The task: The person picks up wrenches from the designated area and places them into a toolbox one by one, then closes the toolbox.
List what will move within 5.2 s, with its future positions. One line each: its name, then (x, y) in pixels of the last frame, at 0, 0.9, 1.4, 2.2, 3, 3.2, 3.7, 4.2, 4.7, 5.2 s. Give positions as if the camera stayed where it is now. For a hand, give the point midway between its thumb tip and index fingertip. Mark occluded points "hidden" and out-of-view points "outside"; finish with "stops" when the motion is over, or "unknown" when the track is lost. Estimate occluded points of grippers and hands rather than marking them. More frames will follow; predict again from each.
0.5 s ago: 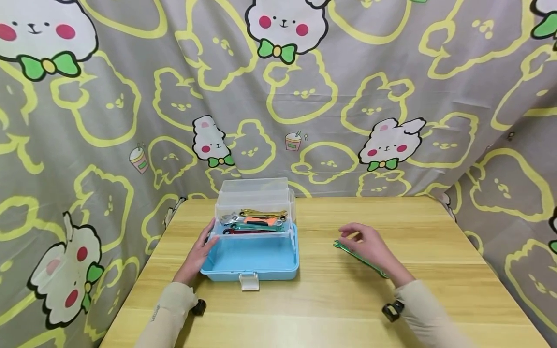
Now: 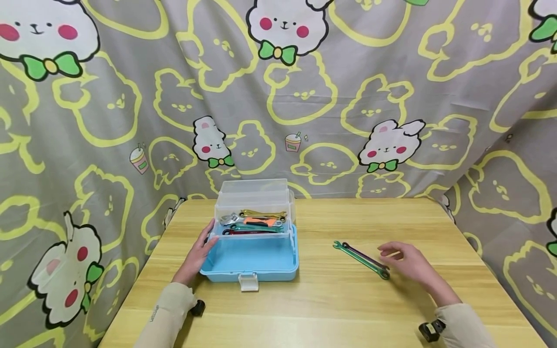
purple wrench: (365, 256) (365, 256) (365, 258) (367, 255) (373, 243) (373, 243) (374, 241) (369, 234) (366, 229) (344, 222)
right hand: (381, 258) (383, 273) (381, 276) (384, 269) (385, 246) (385, 244) (388, 242) (386, 236) (390, 234) (366, 226)

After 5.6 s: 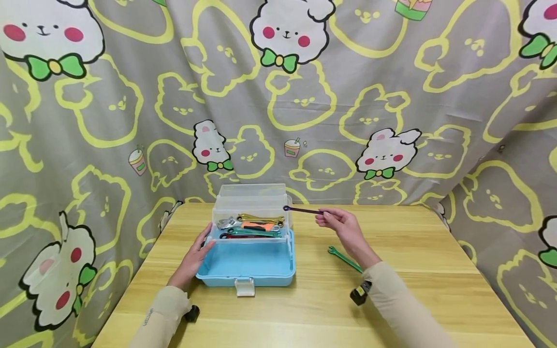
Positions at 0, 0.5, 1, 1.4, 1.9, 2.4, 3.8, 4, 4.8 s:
purple wrench: (305, 211) (281, 206) (272, 206) (268, 204) (264, 201) (261, 200) stops
right hand: (324, 212) (294, 207) (284, 208) (282, 205) (278, 200) (276, 201) (291, 219) (310, 231) (370, 269)

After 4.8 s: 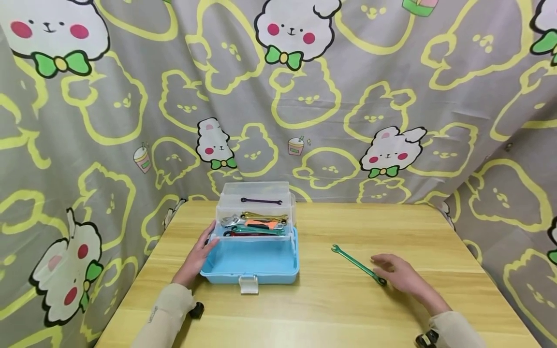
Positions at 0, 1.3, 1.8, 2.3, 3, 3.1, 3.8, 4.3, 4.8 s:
green wrench: (359, 264) (363, 262) (363, 258) (366, 253) (367, 250) (366, 250) (363, 237) (362, 233) (350, 230)
right hand: (374, 267) (375, 276) (373, 269) (372, 261) (375, 253) (375, 252) (377, 248) (376, 247) (362, 239)

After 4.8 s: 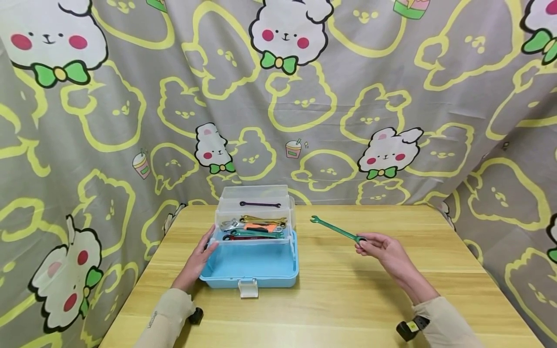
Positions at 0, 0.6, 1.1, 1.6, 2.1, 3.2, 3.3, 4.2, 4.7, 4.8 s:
green wrench: (337, 230) (311, 216) (293, 211) (283, 210) (274, 208) (260, 208) stops
right hand: (361, 241) (332, 224) (312, 218) (300, 212) (293, 209) (280, 206) stops

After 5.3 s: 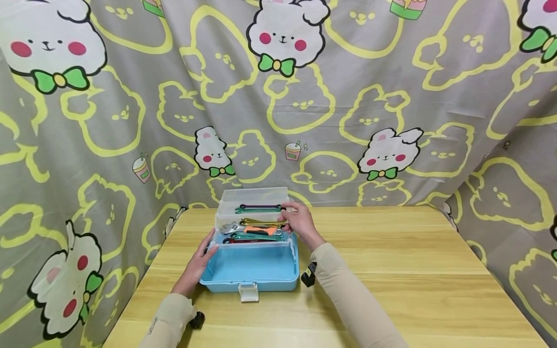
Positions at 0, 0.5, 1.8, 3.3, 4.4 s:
right hand: (281, 209) (294, 210) (286, 237) (285, 241) (287, 244)

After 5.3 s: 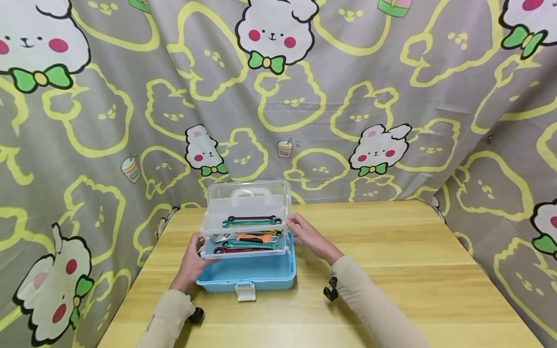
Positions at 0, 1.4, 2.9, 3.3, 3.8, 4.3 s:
left hand: (213, 244) (202, 234) (201, 228) (201, 228) (200, 230) (192, 227)
right hand: (286, 221) (287, 214) (291, 204) (291, 205) (294, 207) (292, 210)

